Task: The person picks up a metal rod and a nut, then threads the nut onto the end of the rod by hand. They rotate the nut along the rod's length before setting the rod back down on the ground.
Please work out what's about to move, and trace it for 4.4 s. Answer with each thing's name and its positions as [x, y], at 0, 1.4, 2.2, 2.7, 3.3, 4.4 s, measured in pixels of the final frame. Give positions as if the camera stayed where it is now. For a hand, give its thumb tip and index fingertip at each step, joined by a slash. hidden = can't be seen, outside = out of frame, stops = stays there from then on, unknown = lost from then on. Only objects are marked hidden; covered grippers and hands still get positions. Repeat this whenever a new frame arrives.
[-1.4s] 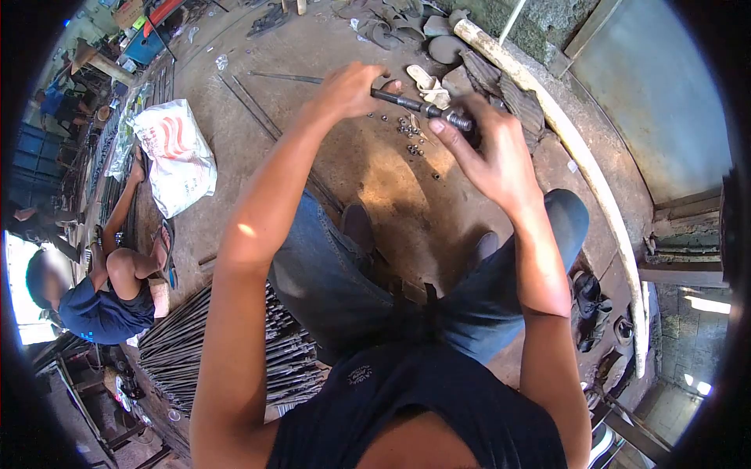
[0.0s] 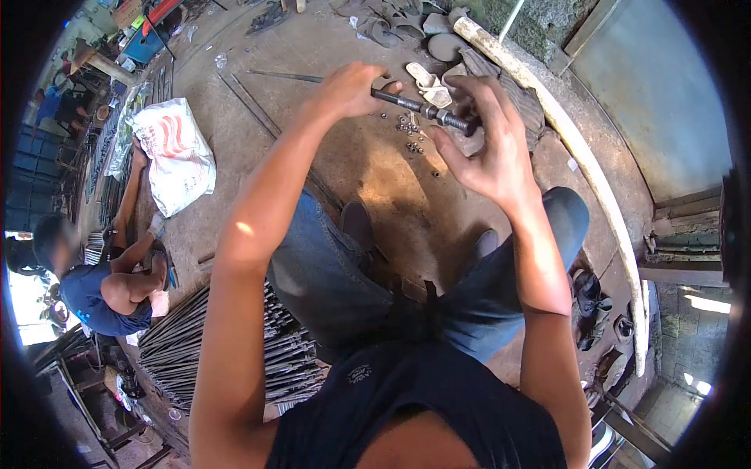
long dark metal rod: [375, 93] [375, 94] [375, 96] [376, 96] [378, 99] [82, 225]
left hand: [402, 91]/[384, 80] [402, 92]/[385, 81] [400, 95]/[385, 85] [398, 95]/[385, 82] [399, 98]/[385, 86] [41, 239]/[63, 180]
right hand: [437, 117]/[453, 81] [437, 123]/[448, 78] [435, 129]/[439, 85] [429, 135]/[434, 96] [432, 135]/[450, 116] [352, 155]/[358, 144]

